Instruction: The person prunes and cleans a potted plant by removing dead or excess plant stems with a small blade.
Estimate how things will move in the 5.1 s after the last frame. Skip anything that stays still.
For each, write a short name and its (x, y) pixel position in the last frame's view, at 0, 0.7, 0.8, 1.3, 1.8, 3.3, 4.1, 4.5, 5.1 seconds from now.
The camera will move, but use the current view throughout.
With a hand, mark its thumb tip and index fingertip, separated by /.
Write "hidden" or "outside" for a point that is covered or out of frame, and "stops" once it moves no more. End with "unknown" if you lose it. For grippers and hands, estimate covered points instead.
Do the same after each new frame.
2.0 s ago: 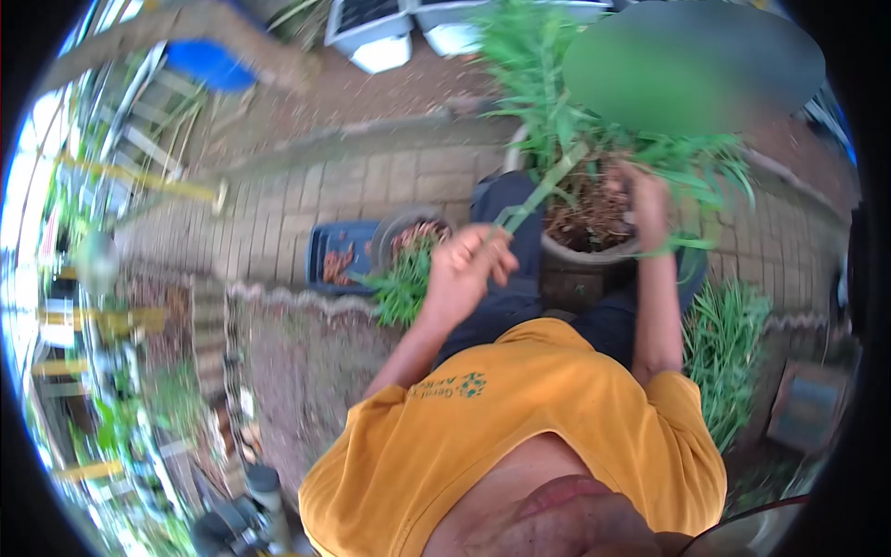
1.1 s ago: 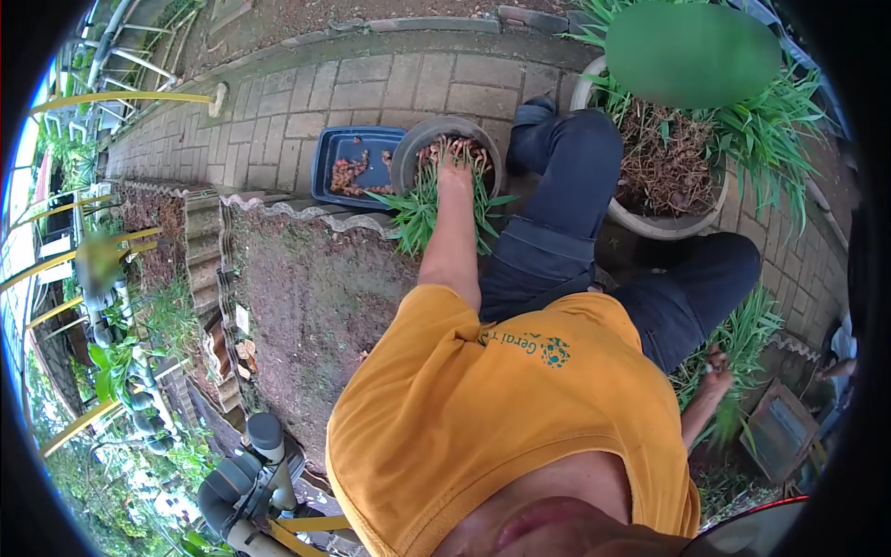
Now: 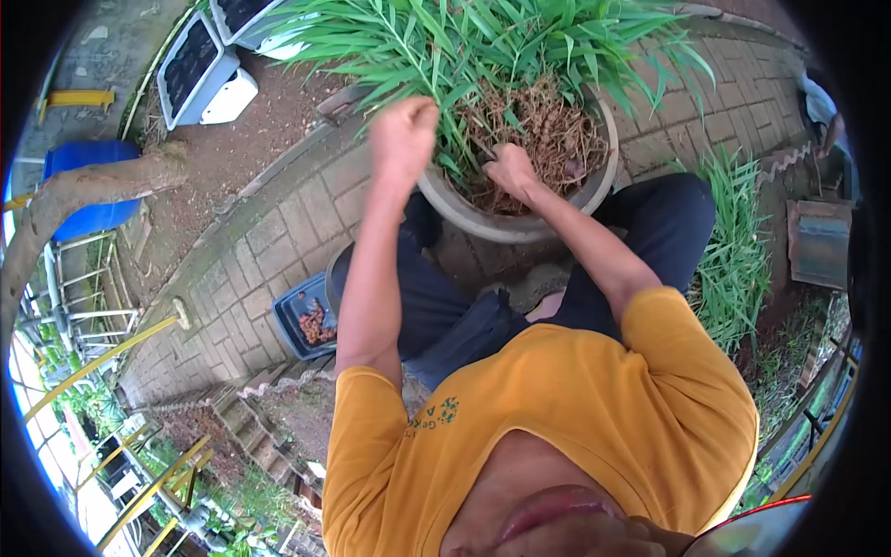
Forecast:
small knife with dark handle: (491, 155) (549, 95) (560, 105) (549, 85) (513, 53) (539, 45) (522, 62) (529, 79) (536, 61)
knobby ginger rhizome: hidden hidden hidden (527, 133) (476, 79) (468, 60) (497, 77) (455, 68) (459, 64)
left hand: (429, 112)/(425, 102) (479, 121)/(467, 121) (477, 125)/(467, 117) (491, 105)/(491, 109) (481, 103)/(481, 98) (483, 76)/(492, 64) (500, 100)/(501, 75) (466, 78)/(466, 64) (471, 67)/(471, 66)
right hand: (489, 163)/(494, 156) (534, 114)/(539, 109) (547, 119)/(559, 118) (530, 103)/(526, 102) (498, 69)/(496, 86) (518, 63)/(517, 75) (508, 87)/(504, 91) (518, 93)/(516, 88) (510, 82)/(510, 91)

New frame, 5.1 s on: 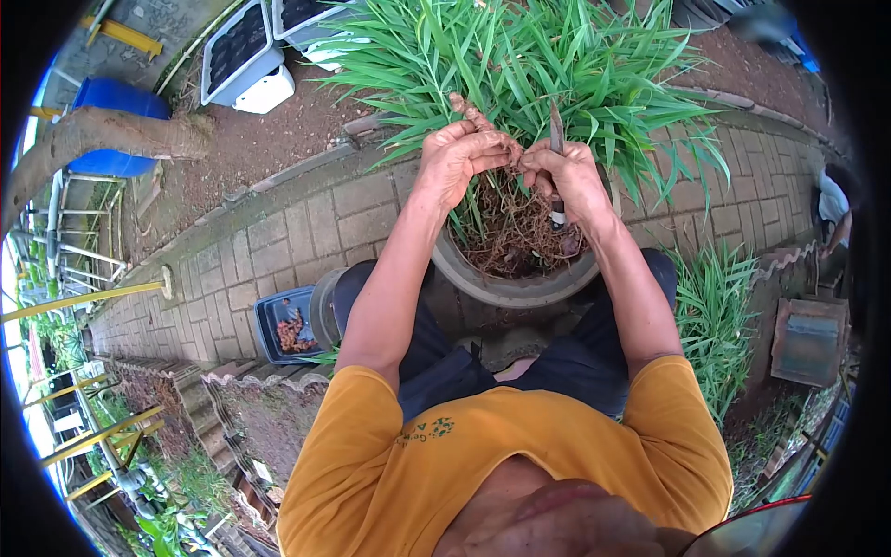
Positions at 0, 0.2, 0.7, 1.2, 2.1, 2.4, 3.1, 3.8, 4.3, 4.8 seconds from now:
small knife with dark handle: (557, 139) (551, 133) (507, 135) (514, 135) (510, 143) (509, 152) (502, 147) (520, 138) (506, 140) (591, 197)
knobby ginger rhizome: (483, 127) (470, 121) (473, 111) (480, 104) (494, 109) (513, 109) (527, 103) (485, 105) (493, 98) (292, 162)
left hand: (494, 132)/(495, 131) (487, 129)/(487, 127) (469, 116)/(474, 111) (480, 114)/(485, 111) (483, 112)/(495, 113) (493, 108)/(510, 107) (500, 96)/(522, 105) (478, 97)/(480, 114) (481, 99)/(491, 121) (334, 139)/(337, 136)
right hand: (527, 155)/(525, 163) (527, 151)/(526, 159) (518, 152)/(518, 130) (522, 150)/(523, 122) (527, 158)/(511, 126) (523, 165)/(508, 131) (521, 164)/(509, 130) (524, 155)/(517, 145) (516, 151)/(507, 132) (588, 130)/(586, 145)

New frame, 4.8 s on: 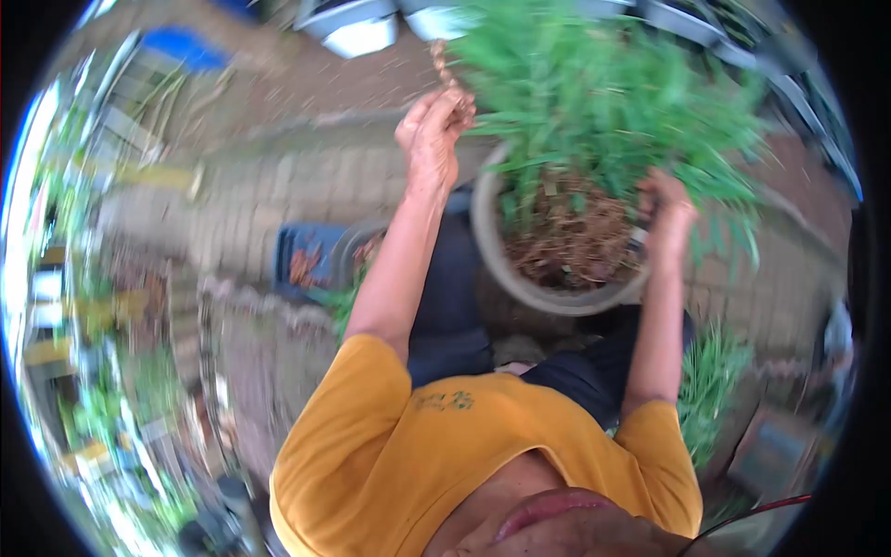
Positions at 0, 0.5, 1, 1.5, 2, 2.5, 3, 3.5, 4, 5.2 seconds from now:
small knife with dark handle: (642, 227) (598, 286) (602, 254) (611, 197) (660, 222) (621, 197) (612, 159) (642, 166) (626, 146) hidden
knobby ginger rhizome: (450, 84) (286, 285) (293, 289) hidden hidden hidden hidden hidden hidden hidden
leafy ginger stalks with roots: hidden hidden hidden (516, 174) (539, 161) (579, 101) (568, 103) (551, 106) (579, 109) (494, 64)
dry withered stem: hidden hidden hidden hidden hidden (602, 94) (611, 99) (598, 110) (610, 120) (573, 80)
left hand: (453, 91)/(453, 91) (296, 291)/(294, 300) (372, 176)/(365, 159) (537, 236)/(521, 232) (555, 233)/(555, 234) (624, 165)/(624, 158) (584, 167)/(585, 161) (551, 177)/(555, 176) (578, 228)/(573, 224) (542, 130)/(547, 118)
right hand: (658, 171)/(651, 183) (594, 254)/(589, 256) (594, 266)/(594, 268) (614, 213)/(619, 214) (661, 234)/(659, 235) (605, 214)/(601, 207) (596, 169)/(585, 177) (636, 164)/(641, 170) (605, 136)/(598, 141) (583, 93)/(579, 85)

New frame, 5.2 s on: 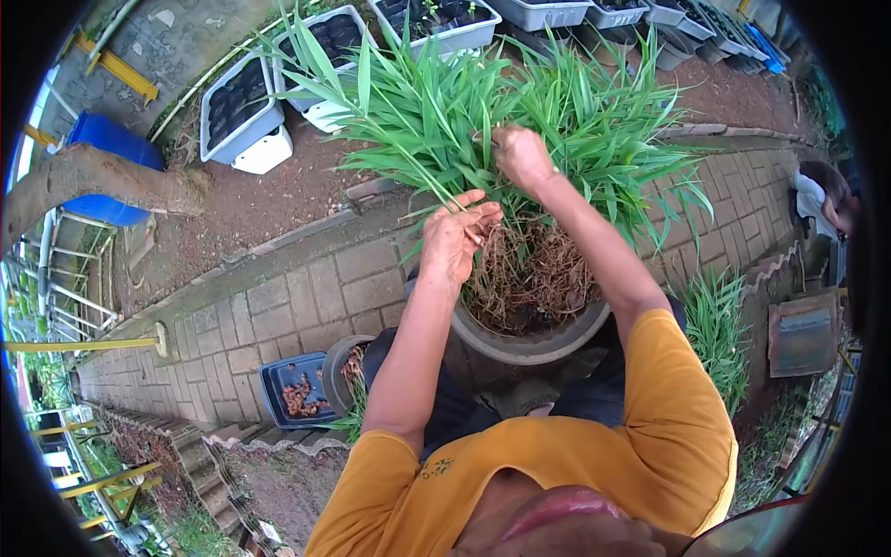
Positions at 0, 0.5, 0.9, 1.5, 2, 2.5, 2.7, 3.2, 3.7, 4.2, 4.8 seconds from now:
small knife with dark handle: hidden hidden hidden (588, 171) (559, 176) (518, 169) (580, 161) (816, 329) (734, 269) (576, 199) (565, 192)
leafy ginger stalks with roots: (406, 156) (438, 159) (441, 150) (438, 137) (419, 159) (401, 194) (399, 196) (415, 182) (436, 149) (469, 144) (434, 124)
dry withered stem: (487, 136) (537, 130) (504, 118) (529, 106) (537, 116) (509, 111) (554, 101) (723, 215) hidden hidden hidden
left hand: (478, 211)/(477, 193) (520, 224)/(518, 201) (519, 204)/(515, 189) (521, 202)/(513, 179) (490, 212)/(488, 201) (469, 227)/(467, 218) (470, 227)/(467, 217) (480, 219)/(480, 210) (515, 214)/(518, 208) (548, 203)/(545, 197) (517, 173)/(518, 165)
right hand: (501, 146)/(493, 139) (617, 102)/(609, 101) (499, 127)/(511, 127) (539, 131)/(537, 135) (527, 129)/(528, 137) (493, 125)/(498, 127) (547, 105)/(547, 106) (820, 326)/(829, 314) (669, 288)/(667, 275) (554, 217)/(545, 209) (590, 183)/(585, 160)

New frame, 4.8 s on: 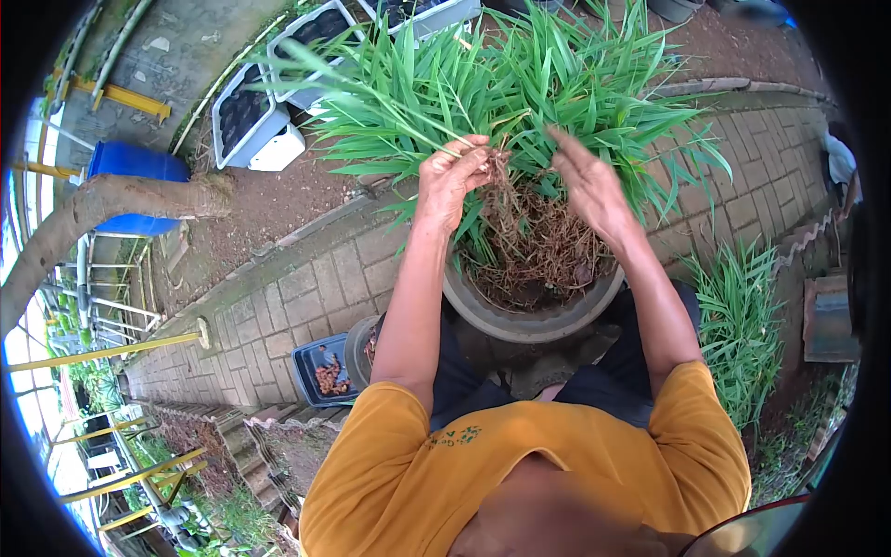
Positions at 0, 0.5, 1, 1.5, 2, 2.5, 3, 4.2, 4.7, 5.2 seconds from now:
small knife with dark handle: (536, 165) (521, 161) (523, 152) (552, 173) (561, 169) (549, 151) (545, 177) (543, 196) (574, 164) (604, 187)
leafy ginger stalks with roots: (397, 114) (366, 177) (397, 193) (408, 193) (432, 200) (445, 198) (429, 199) (449, 188) (452, 145) (484, 142)
left hand: (482, 151)/(485, 142) (499, 144)/(505, 136) (501, 143)/(501, 134) (513, 152)/(513, 141) (519, 156)/(517, 143) (530, 155)/(527, 142) (480, 139)/(486, 132) (525, 154)/(531, 131) (536, 154)/(545, 135) (576, 187)/(588, 178)
right hand: (559, 153)/(556, 128) (533, 170)/(525, 159) (533, 161)/(525, 147) (556, 153)/(544, 158) (573, 173)/(562, 176) (558, 159)/(551, 151) (556, 170)/(539, 161) (563, 205)/(566, 167) (584, 170)/(573, 155) (613, 159)/(595, 159)

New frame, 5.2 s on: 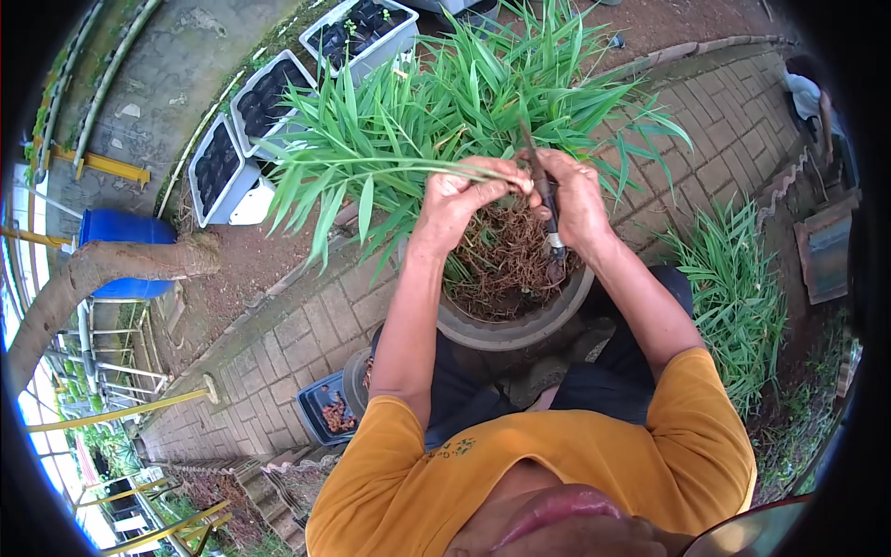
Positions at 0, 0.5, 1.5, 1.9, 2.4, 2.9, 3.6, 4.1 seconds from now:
small knife with dark handle: (540, 181) (498, 186) (476, 213) (510, 231) (488, 215) (526, 197) (579, 174) (461, 216)
leafy ginger stalks with roots: (411, 166) (389, 180) (368, 189) (374, 195) (388, 178) (430, 189) (518, 160) (460, 158)
left hand: (505, 187)/(516, 176) (465, 186)/(472, 174) (463, 213)/(463, 188) (460, 228)/(459, 199) (476, 225)/(476, 208) (507, 272)/(521, 265) (491, 232)/(497, 229) (448, 229)/(450, 200)
right hand: (542, 152)/(526, 156) (512, 198)/(514, 191) (481, 213)/(483, 214) (510, 204)/(499, 210) (495, 216)/(486, 210) (520, 189)/(520, 205) (572, 117)/(562, 135) (473, 219)/(463, 202)

